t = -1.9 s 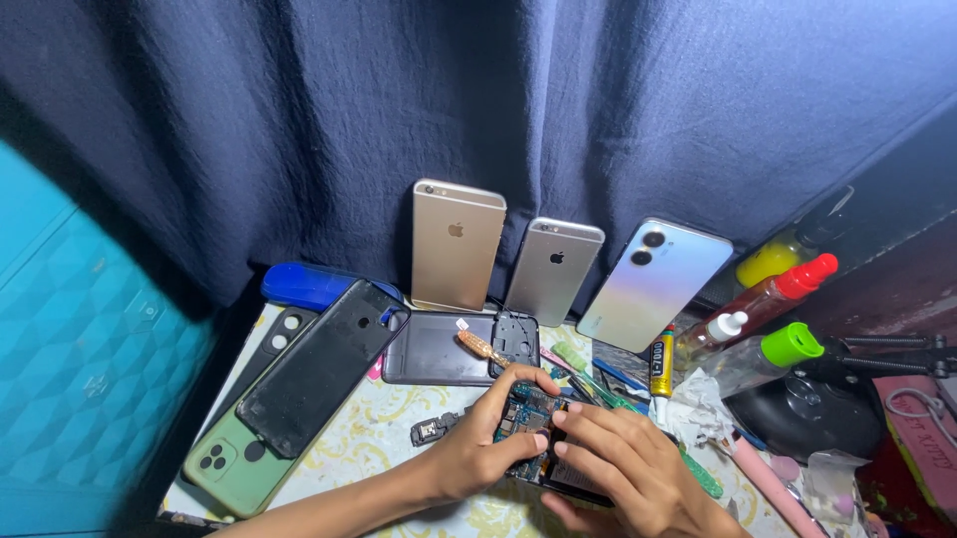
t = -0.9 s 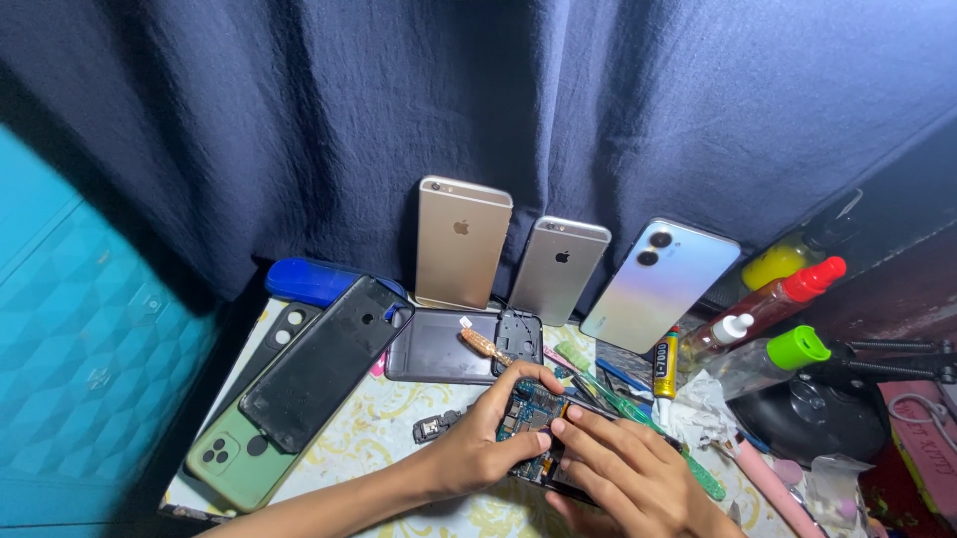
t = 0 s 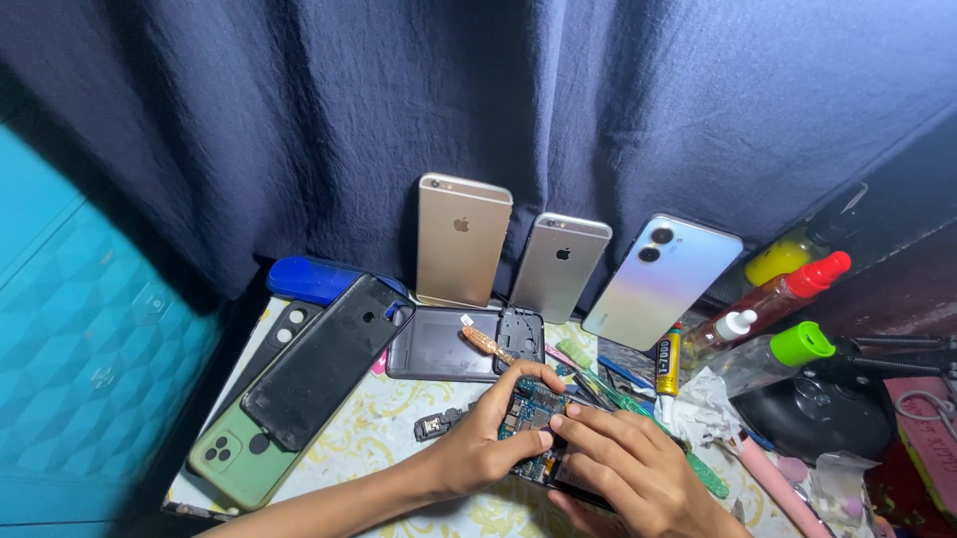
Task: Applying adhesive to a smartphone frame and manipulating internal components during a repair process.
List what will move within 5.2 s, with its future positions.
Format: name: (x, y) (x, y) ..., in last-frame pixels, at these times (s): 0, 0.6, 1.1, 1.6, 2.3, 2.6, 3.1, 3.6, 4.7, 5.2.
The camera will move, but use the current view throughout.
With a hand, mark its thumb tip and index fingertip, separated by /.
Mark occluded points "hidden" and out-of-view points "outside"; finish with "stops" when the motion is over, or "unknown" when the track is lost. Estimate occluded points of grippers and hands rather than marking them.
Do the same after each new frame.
right hand: (550, 493)/(564, 462) (548, 492)/(577, 457) (546, 499)/(573, 463) (544, 492)/(570, 457) (566, 507)/(587, 473) (565, 499)/(584, 467) (568, 493)/(588, 475) (554, 499)/(572, 464) (567, 497)/(585, 472) (572, 496)/(586, 474)

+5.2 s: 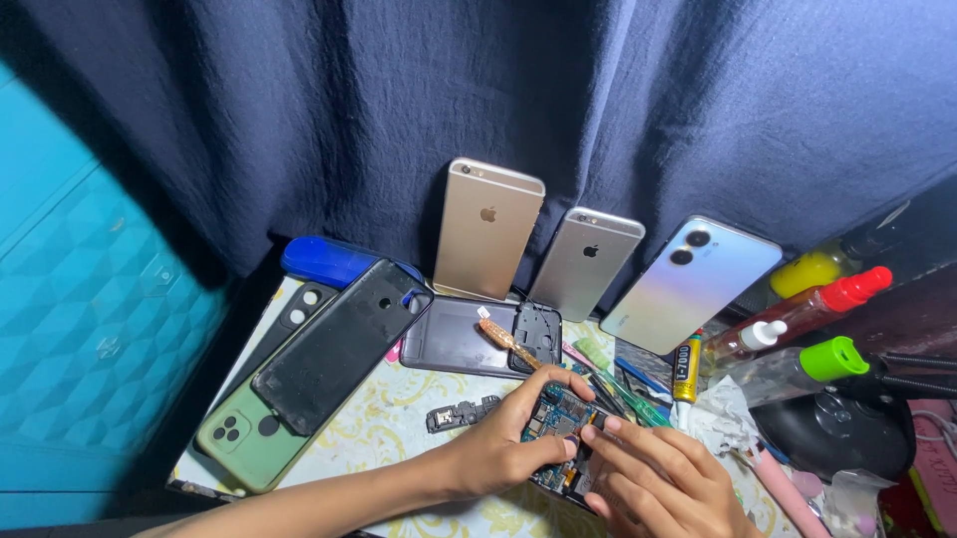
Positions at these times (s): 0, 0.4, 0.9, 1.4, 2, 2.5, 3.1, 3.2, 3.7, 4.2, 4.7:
right hand: (587, 499)/(602, 478) (590, 501)/(607, 479) (575, 504)/(593, 472) (575, 497)/(592, 470) (596, 480)/(600, 484) (577, 496)/(588, 471) (587, 483)/(594, 483) (590, 481)/(594, 482) (589, 483)/(598, 484) (581, 492)/(587, 475) (574, 506)/(587, 470)

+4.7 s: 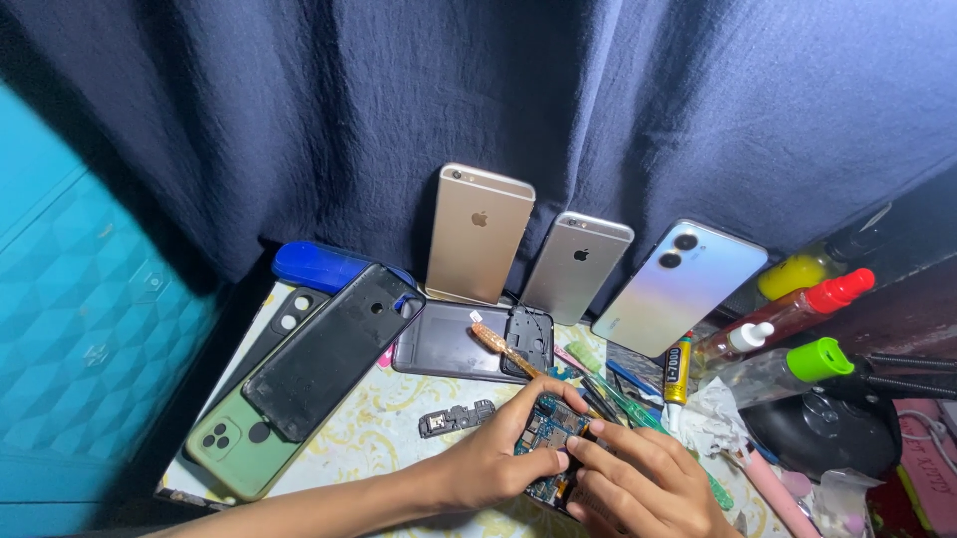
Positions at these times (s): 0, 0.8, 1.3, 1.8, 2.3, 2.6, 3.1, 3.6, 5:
opened smartphone with exposed circuit board and battery: (576, 472) (604, 490) (604, 494) (606, 503) (606, 505) (605, 507) (604, 508) (606, 506) (599, 491)
left hand: (557, 453)/(579, 412) (564, 466)/(588, 424) (566, 474)/(589, 432) (570, 480)/(597, 440) (576, 485)/(600, 448) (575, 487)/(598, 446) (575, 493)/(599, 449) (574, 480)/(596, 440) (568, 471)/(596, 431)
right hand: (567, 508)/(580, 472) (594, 442)/(602, 408) (577, 447)/(586, 411) (577, 460)/(591, 440) (578, 467)/(605, 452) (579, 470)/(601, 452) (582, 475)/(604, 453) (584, 471)/(594, 449) (548, 336)/(533, 312)

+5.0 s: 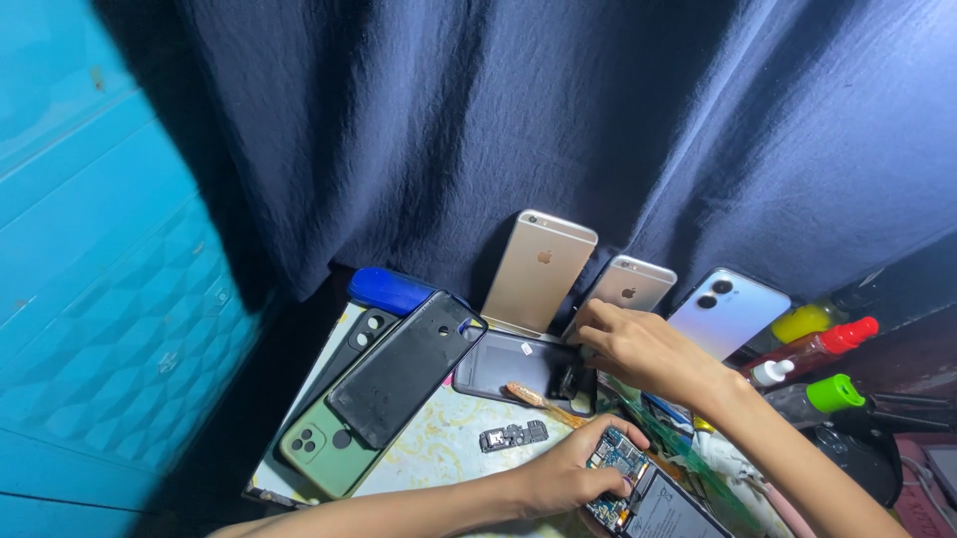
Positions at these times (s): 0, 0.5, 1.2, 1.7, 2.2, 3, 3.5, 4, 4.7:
opened smartphone with exposed circuit board and battery: (650, 501) (650, 497) (658, 505) (656, 495) (651, 476) (652, 483) stops
black plastic motherboard cover with camera lens: (577, 380) (598, 337) (624, 453) (646, 430) (649, 445) (636, 433) (605, 432) stops
left hand: (623, 482)/(643, 448) (619, 475)/(635, 440) (632, 458)/(629, 432) (614, 457)/(615, 419) (607, 437)/(608, 400) (592, 383)/(619, 405) (594, 374)/(641, 423) (606, 383)/(632, 404) (613, 403)/(625, 396)
right hand: (591, 362)/(578, 340) (619, 342)/(611, 327) (626, 422)/(616, 404) (651, 399)/(639, 384) (654, 408)/(641, 393) (648, 402)/(639, 385) (617, 403)/(616, 389) (613, 413)/(607, 391) (617, 412)/(610, 388)

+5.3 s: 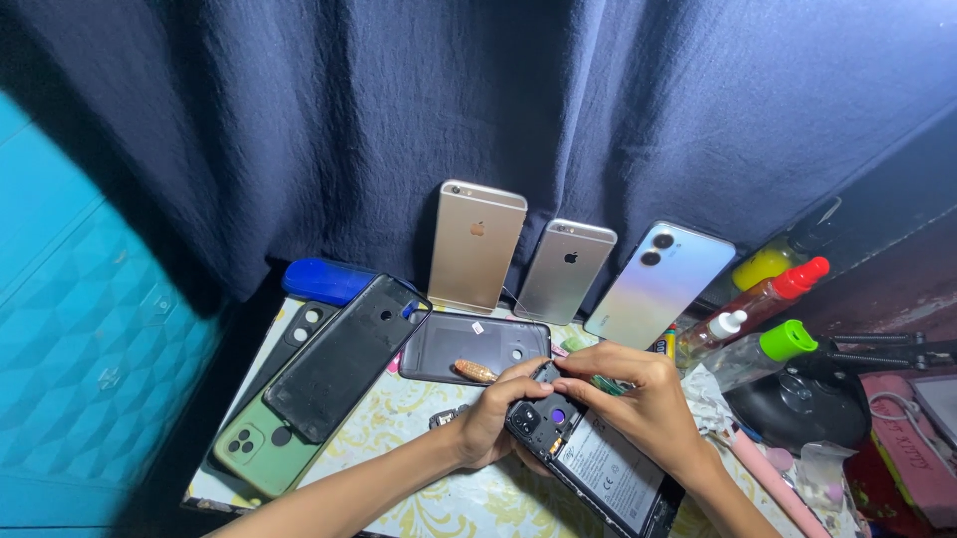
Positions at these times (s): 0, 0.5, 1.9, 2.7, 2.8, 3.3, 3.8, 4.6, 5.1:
opened smartphone with exposed circuit board and battery: (595, 456) (595, 453) (590, 439) (589, 437) (589, 438) (589, 442) (589, 441) (596, 445) (598, 447)
black plastic motherboard cover with camera lens: (544, 411) (550, 411) (545, 400) (547, 399) (548, 400) (546, 404) (548, 404) (568, 428) (721, 511)
left hand: (551, 386)/(579, 364) (555, 380)/(579, 370) (542, 351)/(562, 362) (545, 354)/(566, 361) (545, 355)/(565, 363) (546, 359)/(563, 366) (552, 369)/(564, 367) (554, 373)/(565, 368) (556, 418)/(569, 379)
right hand: (560, 387)/(558, 364) (562, 384)/(560, 363) (568, 409)/(560, 385) (564, 408)/(564, 369) (566, 407)/(564, 370) (568, 404)/(566, 369) (566, 407)/(564, 378) (599, 417)/(612, 409) (745, 517)/(750, 497)

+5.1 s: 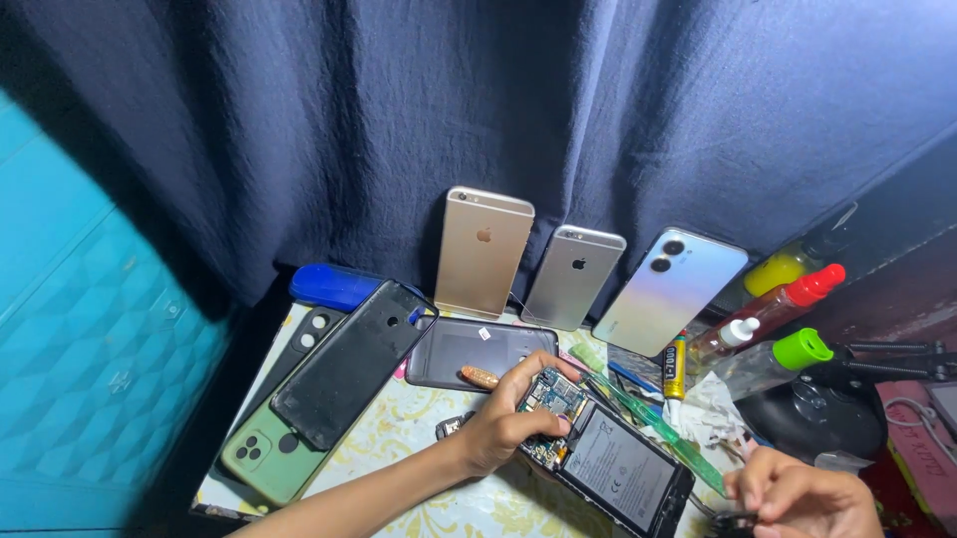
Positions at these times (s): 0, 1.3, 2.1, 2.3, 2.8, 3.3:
opened smartphone with exposed circuit board and battery: (604, 454) (593, 429) (566, 382) (572, 414) (581, 466) (582, 470)
black plastic motherboard cover with camera lens: (730, 522) (571, 476) (571, 476) (571, 476) hidden hidden
left hand: (561, 425)/(574, 386) (549, 389)/(557, 351) (533, 336)/(533, 331) (544, 358)/(536, 349) (573, 412)/(578, 384) (579, 427)/(590, 402)
right hand: (754, 527)/(759, 506) (660, 439)/(635, 409) (634, 403)/(617, 370) (672, 404)/(629, 399) (621, 453)/(619, 431) (657, 450)/(646, 421)

